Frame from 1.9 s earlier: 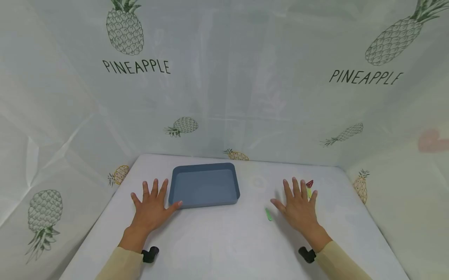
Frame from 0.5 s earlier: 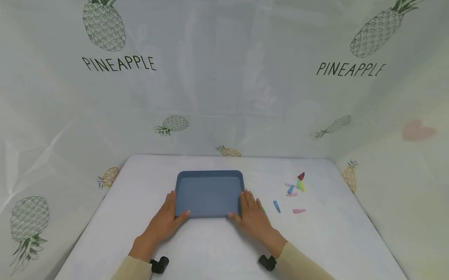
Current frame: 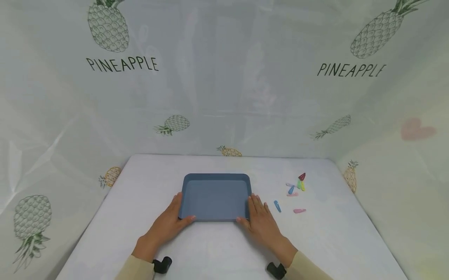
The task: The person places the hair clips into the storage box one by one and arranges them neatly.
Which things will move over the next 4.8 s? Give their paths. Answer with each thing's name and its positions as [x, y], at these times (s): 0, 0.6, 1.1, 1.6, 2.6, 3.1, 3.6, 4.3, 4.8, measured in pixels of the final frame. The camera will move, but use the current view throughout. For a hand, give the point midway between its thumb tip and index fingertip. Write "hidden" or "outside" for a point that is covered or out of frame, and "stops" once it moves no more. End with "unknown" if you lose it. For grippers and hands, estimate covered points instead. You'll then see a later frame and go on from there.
green hair clip: hidden hidden [263, 207] [261, 207] [264, 197] [258, 182] [231, 179] [204, 187] [198, 193]
right hand: [245, 211] [256, 203] [266, 206] [265, 210] [267, 194] [260, 180] [233, 177] [205, 186] [200, 192]

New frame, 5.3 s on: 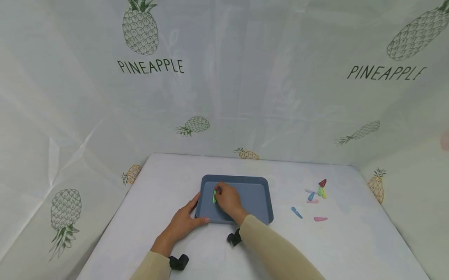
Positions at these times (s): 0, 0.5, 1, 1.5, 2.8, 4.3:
right hand: [216, 195] [216, 196] [216, 196] [217, 192] [294, 189] [296, 217]

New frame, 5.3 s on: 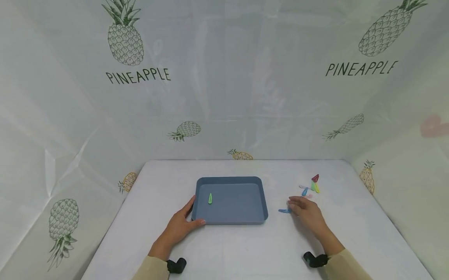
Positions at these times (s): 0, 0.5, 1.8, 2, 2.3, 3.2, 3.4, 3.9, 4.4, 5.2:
blue hair clip: [284, 211] [284, 209] [277, 191] [268, 186] [255, 184] [221, 191] [218, 193] [215, 196] stops
right hand: [293, 205] [289, 210] [282, 189] [272, 183] [258, 180] [223, 188] [220, 190] [216, 192] stops

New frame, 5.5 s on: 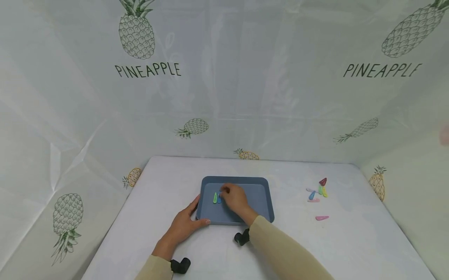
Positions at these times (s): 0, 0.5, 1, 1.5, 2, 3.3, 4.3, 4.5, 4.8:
bright pink hair clip: [322, 218] [322, 218] [322, 218] [322, 218] [324, 217] [320, 210] [283, 184] [271, 180] [248, 180]
right hand: [221, 193] [245, 188] [316, 203] [340, 214] [334, 216] [327, 207] [286, 181] [274, 178] [250, 178]

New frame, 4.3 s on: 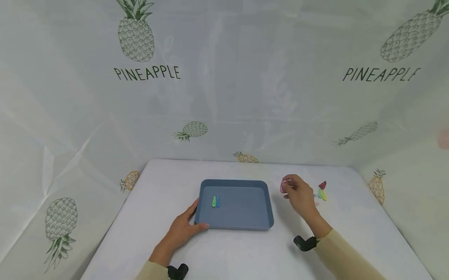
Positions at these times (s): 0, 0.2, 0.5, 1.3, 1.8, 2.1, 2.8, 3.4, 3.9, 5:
bright pink hair clip: [283, 187] [271, 183] [248, 183] [225, 197] [222, 201] stops
right hand: [286, 184] [274, 180] [250, 180] [227, 195] [223, 200] [223, 201] [223, 201] [232, 192] [279, 183] [321, 201]

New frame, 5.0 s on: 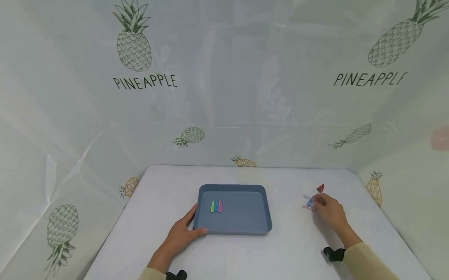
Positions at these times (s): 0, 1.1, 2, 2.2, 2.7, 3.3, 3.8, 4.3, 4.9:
pale pink hair clip: [309, 208] [305, 205] [303, 205] [300, 202] [275, 190] [236, 194] [226, 203] [223, 207] [223, 207]
right hand: [319, 203] [310, 207] [307, 203] [304, 199] [279, 188] [238, 191] [228, 202] [224, 206] [224, 207]

